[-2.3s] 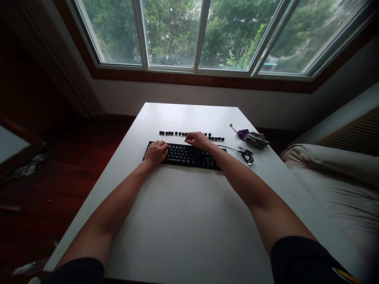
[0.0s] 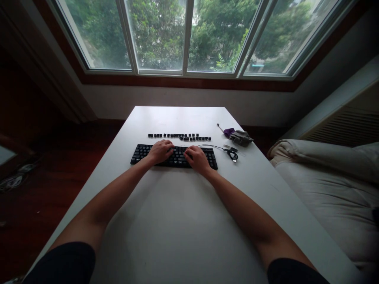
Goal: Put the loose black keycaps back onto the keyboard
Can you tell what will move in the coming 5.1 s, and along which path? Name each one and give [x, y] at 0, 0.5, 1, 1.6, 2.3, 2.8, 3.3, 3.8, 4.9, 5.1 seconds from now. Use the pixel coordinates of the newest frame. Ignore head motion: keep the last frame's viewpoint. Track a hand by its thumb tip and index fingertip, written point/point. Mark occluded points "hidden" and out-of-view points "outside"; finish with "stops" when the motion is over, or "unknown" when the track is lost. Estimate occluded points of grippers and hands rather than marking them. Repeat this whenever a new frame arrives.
black keycap: [181, 138] [182, 139] [180, 138] [180, 148] [180, 148] [179, 148] hidden hidden hidden hidden
left hand: [174, 151]/[176, 149] [184, 139]/[185, 138] [179, 140]/[182, 137] [177, 150]/[180, 149] [177, 151]/[180, 149] [178, 150]/[179, 151] [182, 160]/[183, 153] [182, 167]/[186, 154] [180, 167]/[182, 154] [180, 167]/[182, 154]
right hand: [185, 155]/[185, 156] [183, 157]/[183, 159] [184, 157]/[184, 158] [186, 154]/[186, 156] [186, 154]/[185, 155] [186, 154]/[186, 156] [186, 154]/[185, 156] [186, 153]/[186, 155] [188, 140]/[186, 137] [188, 140]/[187, 138]

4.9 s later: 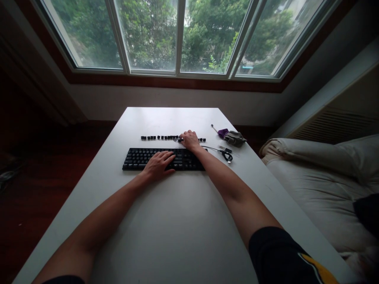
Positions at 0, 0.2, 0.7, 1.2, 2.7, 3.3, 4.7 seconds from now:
black keycap: [181, 140] [181, 140] [178, 149] [178, 150] [178, 149] [178, 150] hidden
right hand: [182, 141]/[180, 138] [182, 141]/[181, 139] [180, 150]/[179, 149] [179, 153]/[178, 151] [180, 150]/[178, 150] [180, 152]/[178, 152] [182, 149]/[182, 150]

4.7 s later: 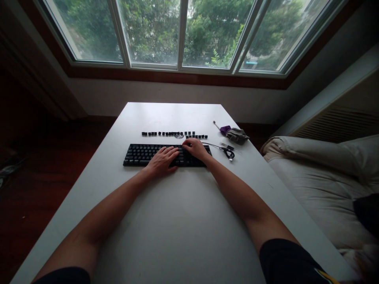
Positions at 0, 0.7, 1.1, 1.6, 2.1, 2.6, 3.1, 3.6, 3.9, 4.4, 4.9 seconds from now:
black keycap: [187, 136] [187, 136] [185, 136] [184, 147] [184, 147] [183, 148] [184, 148] hidden hidden hidden hidden
right hand: [184, 145]/[183, 146] [188, 138]/[186, 136] [186, 137]/[185, 135] [185, 149]/[184, 148] [186, 149]/[184, 148] [186, 149]/[184, 149] [186, 150]/[182, 148] [187, 156]/[182, 155] [188, 155]/[183, 154] [193, 141]/[190, 141] [191, 138]/[189, 136]

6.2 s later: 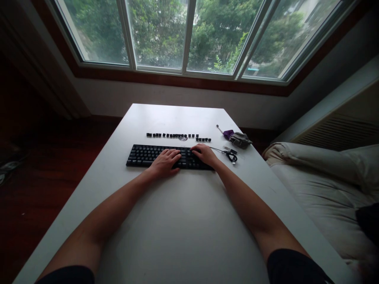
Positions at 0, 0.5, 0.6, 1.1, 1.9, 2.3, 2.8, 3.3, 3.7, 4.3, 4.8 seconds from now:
black keycap: [197, 140] [197, 140] [197, 140] [197, 140] [197, 140] [197, 140] [198, 139] [198, 139] [196, 141] [195, 149] [195, 149]
right hand: [193, 151]/[191, 150] [193, 151]/[191, 150] [193, 151]/[191, 150] [198, 150]/[193, 149] [198, 151]/[193, 151] [201, 140]/[199, 136] [198, 139]/[197, 138] [198, 140]/[197, 139] [197, 141]/[195, 139] [197, 150]/[195, 149] [197, 151]/[194, 150]

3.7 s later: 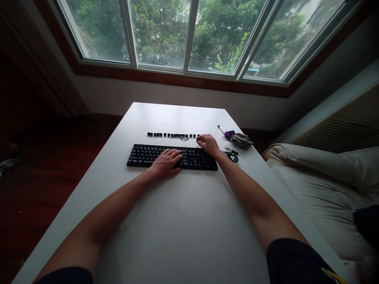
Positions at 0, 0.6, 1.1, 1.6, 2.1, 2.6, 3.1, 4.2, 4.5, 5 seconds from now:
black keycap: [198, 141] [197, 150] [196, 149] [197, 150] [197, 150] hidden hidden hidden hidden hidden
black keycap: [202, 140] [202, 140] [202, 140] [202, 140] [202, 140] [202, 140] [203, 140] [201, 150] [200, 150] hidden
right hand: [198, 141]/[196, 139] [198, 151]/[196, 150] [198, 151]/[195, 151] [198, 153]/[195, 151] [197, 152]/[195, 152] [204, 141]/[203, 138] [203, 140]/[201, 139] [199, 152]/[198, 151] [200, 152]/[197, 151] [213, 146]/[209, 145]

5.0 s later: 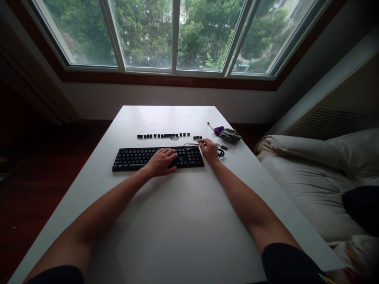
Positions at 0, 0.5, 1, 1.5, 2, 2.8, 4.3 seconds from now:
black keycap: [195, 138] [195, 138] [195, 137] [193, 139] [193, 147] [191, 148] hidden
left hand: [176, 167]/[180, 156] [191, 167]/[193, 152] [191, 167]/[192, 154] [192, 167]/[192, 154] [190, 168]/[191, 156] [190, 167]/[191, 156] [194, 168]/[196, 154]
right hand: [201, 143]/[197, 143] [204, 138]/[201, 139] [196, 139]/[195, 136] [195, 141]/[193, 139] [194, 151]/[192, 150] [193, 151]/[190, 150] [200, 139]/[199, 134]

